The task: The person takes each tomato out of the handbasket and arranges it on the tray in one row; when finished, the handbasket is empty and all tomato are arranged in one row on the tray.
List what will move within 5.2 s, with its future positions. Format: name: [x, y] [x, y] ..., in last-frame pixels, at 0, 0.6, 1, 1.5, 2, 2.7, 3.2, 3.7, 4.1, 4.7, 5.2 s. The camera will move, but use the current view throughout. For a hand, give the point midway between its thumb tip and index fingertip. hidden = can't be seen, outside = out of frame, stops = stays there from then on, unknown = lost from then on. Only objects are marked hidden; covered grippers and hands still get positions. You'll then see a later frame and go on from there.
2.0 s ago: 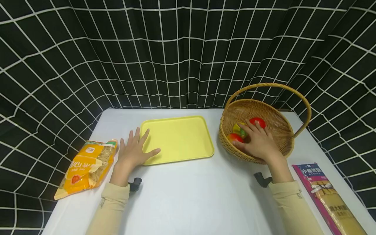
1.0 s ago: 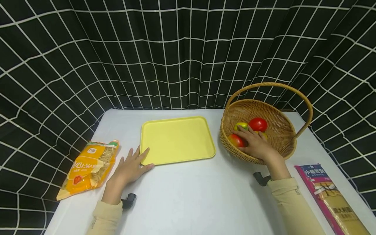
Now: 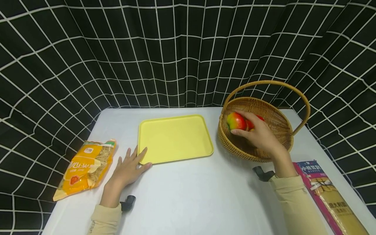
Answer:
red tomato: [236, 122] [202, 112] [173, 113] [154, 128] [148, 135] [146, 137] stops
right hand: [237, 121] [201, 109] [175, 112] [154, 126] [146, 135] [164, 122] [196, 104] [225, 117] [239, 113] [239, 125] [240, 130]

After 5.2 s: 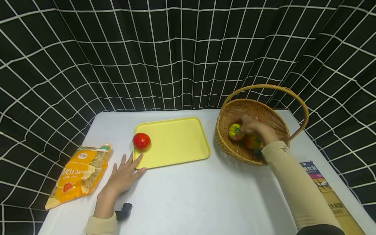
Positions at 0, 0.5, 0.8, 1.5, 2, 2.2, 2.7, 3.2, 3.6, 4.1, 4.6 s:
yellow-orange tomato with green stem: [236, 132] [236, 130] [237, 128] [227, 121] [195, 119] [182, 120] [166, 131] [160, 137] stops
right hand: [236, 132] [236, 130] [236, 126] [225, 120] [193, 118] [181, 118] [165, 128] [160, 133] [159, 133] [163, 123] [189, 105]

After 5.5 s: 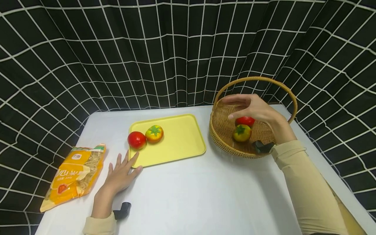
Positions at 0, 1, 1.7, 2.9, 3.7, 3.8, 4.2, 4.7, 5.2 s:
red tomato: [245, 121] [245, 121] [245, 119] [242, 113] [221, 112] [216, 112] [191, 111] [172, 122] [171, 130]
right hand: [230, 109] [243, 112] [244, 116] [242, 110] [221, 109] [217, 109] [192, 108] [172, 119] [172, 128]

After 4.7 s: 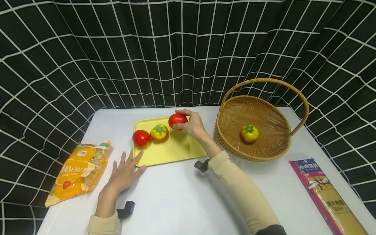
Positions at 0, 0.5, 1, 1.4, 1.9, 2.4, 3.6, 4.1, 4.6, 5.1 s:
red tomato: [178, 121] [177, 130] stops
right hand: [178, 119] [177, 128] [178, 127] [180, 121] [190, 106] [221, 110] [248, 125] [248, 130] stops

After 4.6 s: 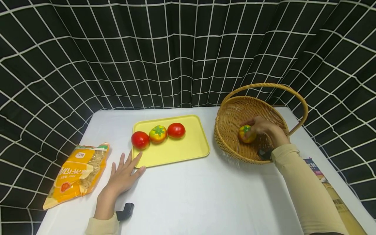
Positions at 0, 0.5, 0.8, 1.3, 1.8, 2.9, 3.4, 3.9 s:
yellow tomato with green stem: [247, 134] [247, 132] [244, 124] [234, 115] [209, 113] [195, 128] stops
right hand: [247, 132] [246, 130] [243, 122] [232, 113] [209, 110] [198, 123] stops

